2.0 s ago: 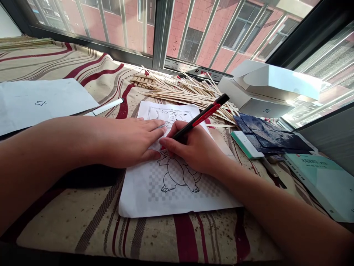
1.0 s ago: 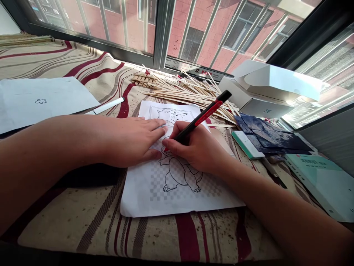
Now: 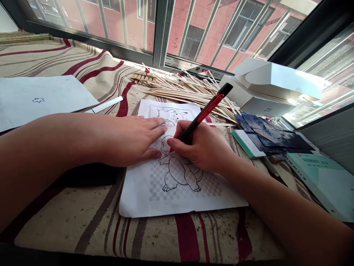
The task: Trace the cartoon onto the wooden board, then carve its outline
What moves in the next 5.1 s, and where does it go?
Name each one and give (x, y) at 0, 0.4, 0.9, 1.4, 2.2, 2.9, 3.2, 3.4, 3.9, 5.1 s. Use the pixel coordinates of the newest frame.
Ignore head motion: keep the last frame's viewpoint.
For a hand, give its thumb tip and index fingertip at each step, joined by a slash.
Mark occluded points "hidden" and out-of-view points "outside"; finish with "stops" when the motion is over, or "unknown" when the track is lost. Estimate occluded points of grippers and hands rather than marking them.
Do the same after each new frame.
black and red pen: (201, 117) (203, 116) (207, 116) (207, 117) (210, 114) (210, 119) (205, 120) stops
right hand: (166, 144)/(180, 146) (168, 142)/(182, 145) (171, 141)/(185, 144) (166, 144)/(185, 145) (174, 140)/(189, 142) (167, 140)/(183, 142) (162, 144)/(179, 146) (161, 144)/(179, 146) (163, 144)/(179, 146) (159, 146)/(176, 146)

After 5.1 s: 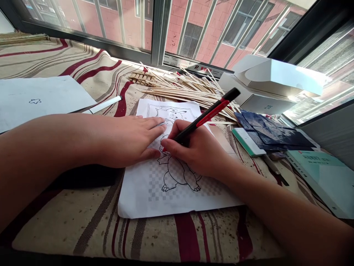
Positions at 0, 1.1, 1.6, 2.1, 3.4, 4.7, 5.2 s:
black and red pen: (201, 120) (198, 118) (199, 117) (201, 116) (206, 114) stops
right hand: (157, 146)/(175, 145) (160, 146)/(175, 145) (161, 147)/(179, 145) (165, 144)/(182, 146) (173, 142)/(187, 145) (174, 138)/(186, 144) (173, 139)/(188, 144)

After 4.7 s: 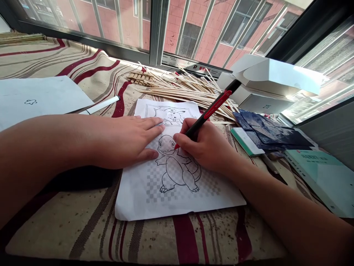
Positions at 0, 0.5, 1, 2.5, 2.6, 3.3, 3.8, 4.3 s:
black and red pen: (207, 114) (206, 115) (207, 115) (202, 120) (201, 118) stops
right hand: (172, 138)/(185, 144) (171, 139)/(186, 144) (173, 138)/(187, 143) (165, 143)/(180, 148) (165, 143)/(178, 149) (163, 143)/(178, 147) (157, 145)/(173, 145) (158, 144)/(175, 145)

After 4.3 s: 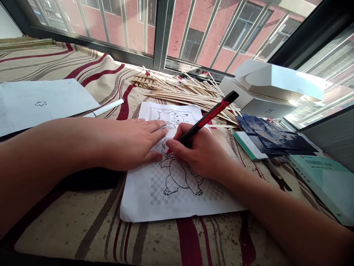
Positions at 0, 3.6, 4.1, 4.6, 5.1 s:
black and red pen: (203, 121) (116, 133) stops
wooden board: hidden (204, 164) (204, 164) (205, 165) (218, 175)
wood-handled carving knife: (277, 174) hidden (271, 161) outside hidden
right hand: (162, 146)/(178, 148) (243, 133)/(233, 131) (261, 159)/(262, 156) (349, 177)/(339, 170) unknown

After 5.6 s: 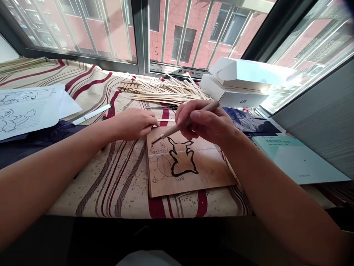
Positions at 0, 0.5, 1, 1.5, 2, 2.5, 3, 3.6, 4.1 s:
wood-handled carving knife: (185, 123) (177, 127) (181, 131) (186, 127) (180, 121) (185, 129) (190, 115) (163, 105) (159, 111)
left hand: (151, 127)/(156, 130) (153, 129)/(154, 134) (153, 129)/(154, 132) (154, 129)/(156, 133) (151, 129)/(150, 132) (150, 128)/(149, 131) (143, 134)/(149, 133) (143, 133)/(153, 134) (148, 130)/(160, 130)
right hand: (185, 116)/(181, 124) (175, 113)/(170, 134) (174, 126)/(171, 134) (176, 130)/(175, 134) (167, 119)/(171, 123) (208, 143)/(178, 132) (188, 85)/(180, 122) (147, 90)/(152, 94) (140, 86)/(146, 99)

